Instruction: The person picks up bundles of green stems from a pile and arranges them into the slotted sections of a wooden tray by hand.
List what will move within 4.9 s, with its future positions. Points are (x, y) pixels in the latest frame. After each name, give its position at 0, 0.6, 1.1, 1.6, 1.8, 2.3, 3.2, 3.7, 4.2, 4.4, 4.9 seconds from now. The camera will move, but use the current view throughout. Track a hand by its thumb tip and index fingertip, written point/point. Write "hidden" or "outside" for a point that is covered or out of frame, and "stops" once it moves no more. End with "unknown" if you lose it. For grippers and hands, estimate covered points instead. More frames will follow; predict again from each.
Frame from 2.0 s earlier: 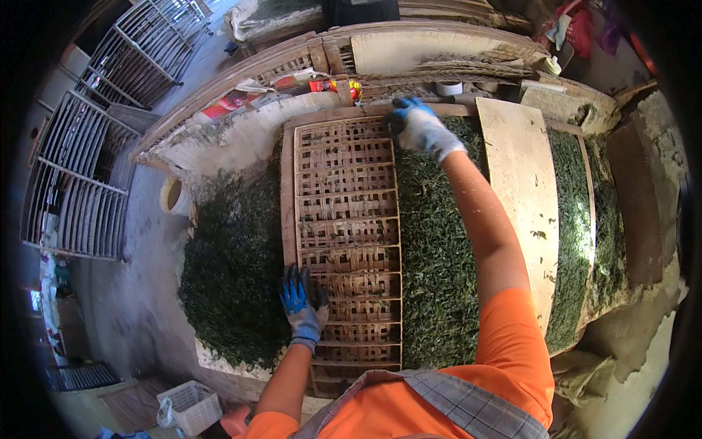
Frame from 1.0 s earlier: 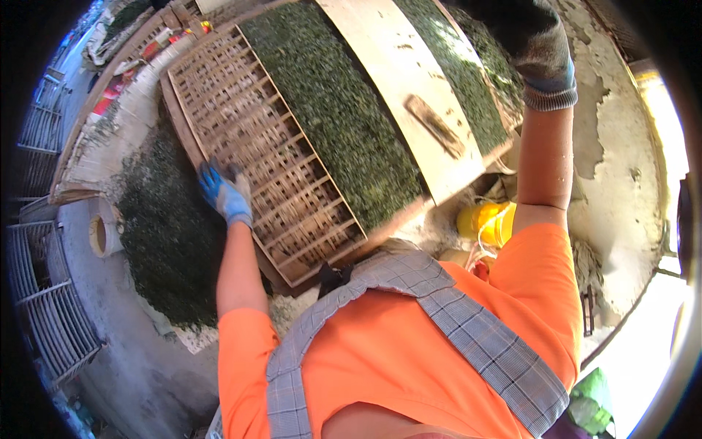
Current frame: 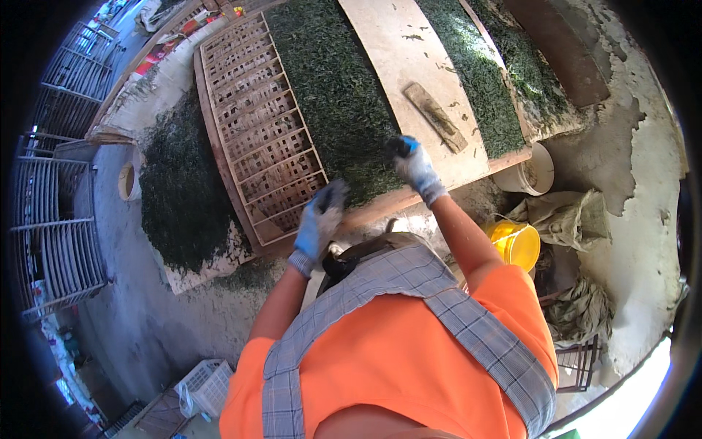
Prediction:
long plywood board: (410, 68) (410, 68) (410, 68) (410, 68) (410, 68) (410, 68) (410, 68) (407, 63) (348, 74) (337, 83) (343, 84)
small wooden block: (434, 116) (434, 116) (434, 116) (434, 116) (434, 116) (434, 116) (434, 116) (440, 109) (372, 129) (356, 137) (354, 142)
left hand: (331, 194)/(338, 183) (343, 130)/(348, 120) (382, 160)/(383, 148) (398, 124)/(404, 111) (370, 141)/(374, 124) (327, 177)/(321, 164) (418, 202)/(422, 204) (417, 167)/(427, 174) (331, 194)/(335, 184) (333, 195)/(337, 188) (293, 216)/(298, 210)
right hand: (391, 151)/(388, 148) (406, 179)/(402, 170) (412, 156)/(401, 146) (396, 150)/(379, 132) (402, 143)/(393, 136) (402, 145)/(388, 136) (473, 137)/(471, 129) (488, 123)/(480, 124) (436, 138)/(431, 138) (416, 146)/(415, 149) (412, 150)/(411, 155)

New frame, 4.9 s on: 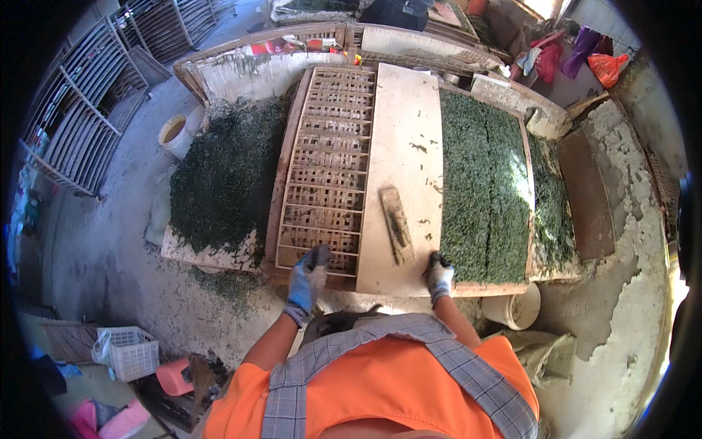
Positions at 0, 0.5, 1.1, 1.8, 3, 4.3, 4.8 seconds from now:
left hand: (320, 256)/(325, 254) (283, 261)/(290, 259) (235, 268)/(245, 271) (185, 244)/(191, 245) (241, 173)/(255, 168) (207, 171)/(209, 172) (220, 178)/(229, 180)
right hand: (432, 252)/(429, 256) (431, 190)/(434, 189) (412, 164)/(410, 167) (228, 172)/(232, 155) (272, 180)/(262, 182) (283, 230)/(274, 227) (264, 205)/(259, 206)

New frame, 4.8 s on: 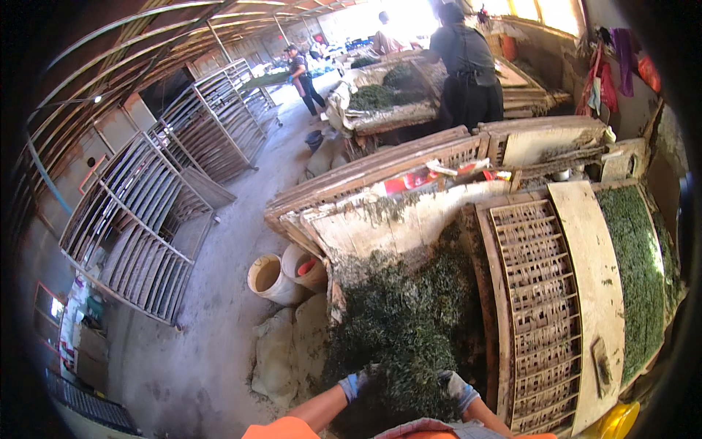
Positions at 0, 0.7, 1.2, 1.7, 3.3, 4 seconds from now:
left hand: (383, 367)/(395, 365) (356, 368)/(359, 359) (396, 381)/(374, 371) (396, 375)/(377, 373) (405, 367)/(381, 357) (395, 369)/(384, 370)
right hand: (435, 374)/(427, 375) (426, 383)/(424, 369) (410, 364)/(421, 329) (416, 358)/(420, 325) (411, 372)/(417, 360) (414, 343)/(429, 308)

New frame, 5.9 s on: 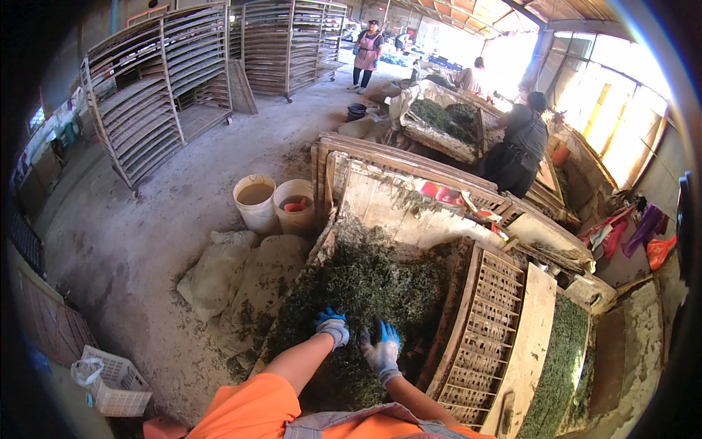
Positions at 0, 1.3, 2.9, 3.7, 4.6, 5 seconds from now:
left hand: (346, 318)/(334, 313) (348, 321)/(335, 310) (340, 319)/(325, 310) (341, 318)/(325, 310) (333, 315)/(319, 310) (314, 311)/(315, 309)
right hand: (367, 334)/(380, 321) (365, 342)/(380, 320) (370, 325)/(381, 314) (376, 323)/(382, 314) (356, 351)/(385, 326) (364, 345)/(378, 326)

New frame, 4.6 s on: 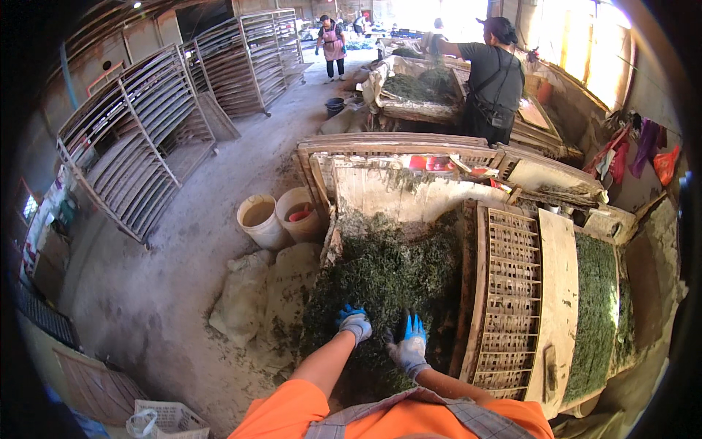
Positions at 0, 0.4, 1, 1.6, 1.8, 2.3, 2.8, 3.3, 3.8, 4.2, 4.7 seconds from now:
left hand: (363, 310)/(349, 307) (345, 309)/(347, 308) (377, 317)/(362, 308) (377, 316)/(364, 309) (377, 315)/(364, 309) (374, 309)/(358, 305) (373, 308)/(359, 308) (372, 305)/(361, 310) (374, 306)/(360, 309) (374, 308)/(356, 306) (377, 317)/(357, 304)
right hand: (389, 340)/(412, 310) (395, 332)/(405, 311) (408, 309)/(414, 308) (412, 311)/(417, 309) (412, 310)/(417, 311) (394, 270)/(392, 267) (402, 309)/(417, 292) (403, 317)/(412, 301) (404, 318)/(413, 302) (404, 320)/(416, 302) (402, 330)/(421, 303)

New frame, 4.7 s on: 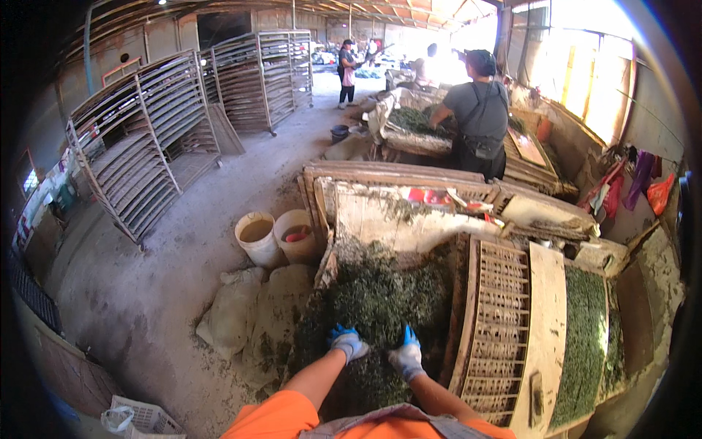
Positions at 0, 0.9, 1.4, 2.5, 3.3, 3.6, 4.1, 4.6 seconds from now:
bunch of green stems: hidden hidden hidden (382, 312) (370, 311) (404, 241) (386, 220) (400, 251)
left hand: (366, 340)/(348, 327) (352, 310)/(365, 306) (363, 352)/(339, 334) (327, 408)/(324, 404) (337, 399)/(337, 394) (329, 399)/(330, 385) (384, 307)/(384, 265) (335, 343)/(343, 325)
right hand: (391, 353)/(411, 328) (450, 241)/(458, 214) (410, 358)/(417, 344) (371, 331)/(378, 303) (393, 295)/(395, 268) (424, 211)/(427, 176) (390, 155)/(400, 122) (411, 215)/(422, 195)

